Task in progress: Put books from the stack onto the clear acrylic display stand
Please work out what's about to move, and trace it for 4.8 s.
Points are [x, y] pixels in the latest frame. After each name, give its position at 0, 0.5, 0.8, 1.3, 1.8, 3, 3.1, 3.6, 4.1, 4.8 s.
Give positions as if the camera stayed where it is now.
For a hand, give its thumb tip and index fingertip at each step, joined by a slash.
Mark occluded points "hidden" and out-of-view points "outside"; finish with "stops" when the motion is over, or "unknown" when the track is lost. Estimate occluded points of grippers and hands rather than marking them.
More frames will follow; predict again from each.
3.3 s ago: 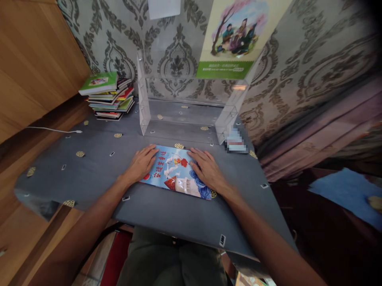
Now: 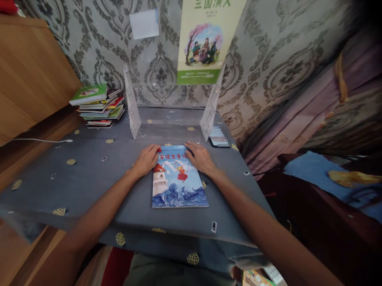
left hand: [157, 153]/[162, 150] [157, 154]/[162, 151] [157, 153]/[163, 151] [157, 155]/[164, 151] [157, 155]/[164, 151] [198, 216]/[194, 189] [197, 213]/[194, 189] [196, 208]/[193, 189] stops

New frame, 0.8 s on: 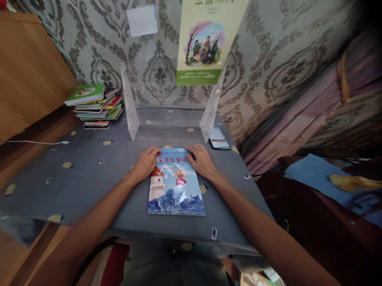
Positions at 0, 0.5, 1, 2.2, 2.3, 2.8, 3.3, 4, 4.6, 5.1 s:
left hand: [156, 156]/[162, 153] [156, 157]/[163, 153] [156, 157]/[163, 153] [198, 222]/[194, 193] [197, 219]/[194, 194] [196, 214]/[193, 194] [196, 216]/[194, 194] [196, 214]/[195, 194] [193, 208]/[194, 195] [178, 192]/[178, 173]
right hand: [187, 153]/[183, 148] [187, 155]/[183, 148] [183, 159]/[182, 150] [182, 158]/[182, 148] [183, 158]/[182, 148] [183, 157]/[182, 148] [185, 156]/[182, 148] [188, 156]/[184, 148] [195, 192]/[189, 177] [195, 176]/[189, 165]

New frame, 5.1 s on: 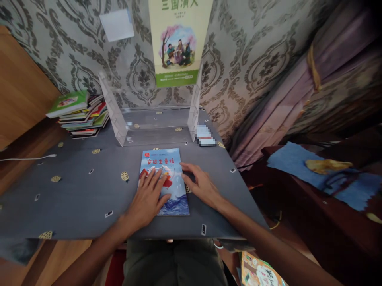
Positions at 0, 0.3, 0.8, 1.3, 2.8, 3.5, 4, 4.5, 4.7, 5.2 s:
blue fairy-tale book: [163, 180] [144, 176] [140, 175] [140, 175] [143, 172] stops
left hand: [167, 193]/[166, 175] [136, 173]/[142, 168] [168, 163]/[165, 159] [166, 159]/[164, 161] [153, 183]/[151, 167] [149, 201]/[153, 189] [148, 200]/[153, 190] [139, 180]/[143, 173] [133, 168]/[136, 162] [126, 161]/[126, 154]
right hand: [183, 176]/[177, 165] [165, 186]/[157, 179] [176, 153]/[171, 146] [177, 152]/[173, 144] [163, 155]/[160, 147] [170, 183]/[162, 173] [167, 203]/[156, 191] [161, 185]/[153, 180] [158, 172]/[154, 166] [157, 172]/[152, 164]

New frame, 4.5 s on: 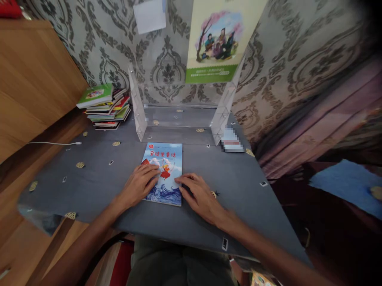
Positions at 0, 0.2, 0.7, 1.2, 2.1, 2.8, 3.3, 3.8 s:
blue fairy-tale book: [161, 171] [160, 171] [160, 171] [162, 172] [186, 160] [185, 162] [185, 157] [186, 150]
left hand: [157, 178]/[162, 172] [151, 165]/[155, 159] [145, 157]/[145, 150] [148, 151]/[146, 151] [166, 140]/[165, 135] [174, 164]/[175, 155] [176, 163]/[176, 153] [174, 156]/[173, 149]
right hand: [180, 188]/[172, 181] [178, 173]/[172, 165] [175, 173]/[171, 164] [171, 175]/[172, 162] [201, 153]/[204, 138] [201, 163]/[202, 154] [202, 158]/[204, 153] [204, 151]/[204, 148]

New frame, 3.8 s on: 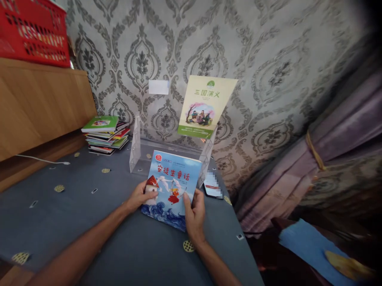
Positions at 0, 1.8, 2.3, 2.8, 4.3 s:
blue fairy-tale book: [171, 189] [189, 149] [213, 86] [209, 90] [203, 107]
left hand: [159, 193]/[159, 185] [168, 149]/[164, 149] [195, 94]/[190, 90] [192, 96]/[189, 94] unknown
right hand: [186, 193]/[187, 190] [204, 155]/[203, 152] [229, 101]/[230, 90] [222, 103]/[222, 95] [218, 115]/[224, 103]

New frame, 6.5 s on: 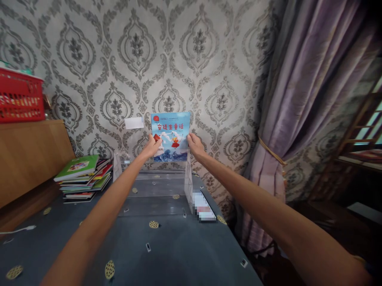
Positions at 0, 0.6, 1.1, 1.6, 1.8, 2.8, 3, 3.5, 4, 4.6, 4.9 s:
green-covered book: [78, 167] [78, 167] [78, 167] [78, 167] [78, 167] [79, 166] [78, 167] [78, 173] [75, 182] [66, 176] [58, 192]
left hand: [161, 139]/[156, 137] [158, 136]/[155, 135] [158, 136]/[155, 135] [147, 143]/[145, 142] [143, 160]/[142, 156] [97, 168]/[90, 165] [93, 168]/[87, 167] [77, 185]/[85, 172] [81, 198]/[85, 182] [63, 194]/[64, 179] [57, 214]/[58, 196]
right hand: [186, 135]/[183, 137] [187, 135]/[184, 141] [187, 134]/[183, 138] [192, 143]/[191, 141] [187, 161]/[184, 158] [136, 263]/[130, 271] unknown

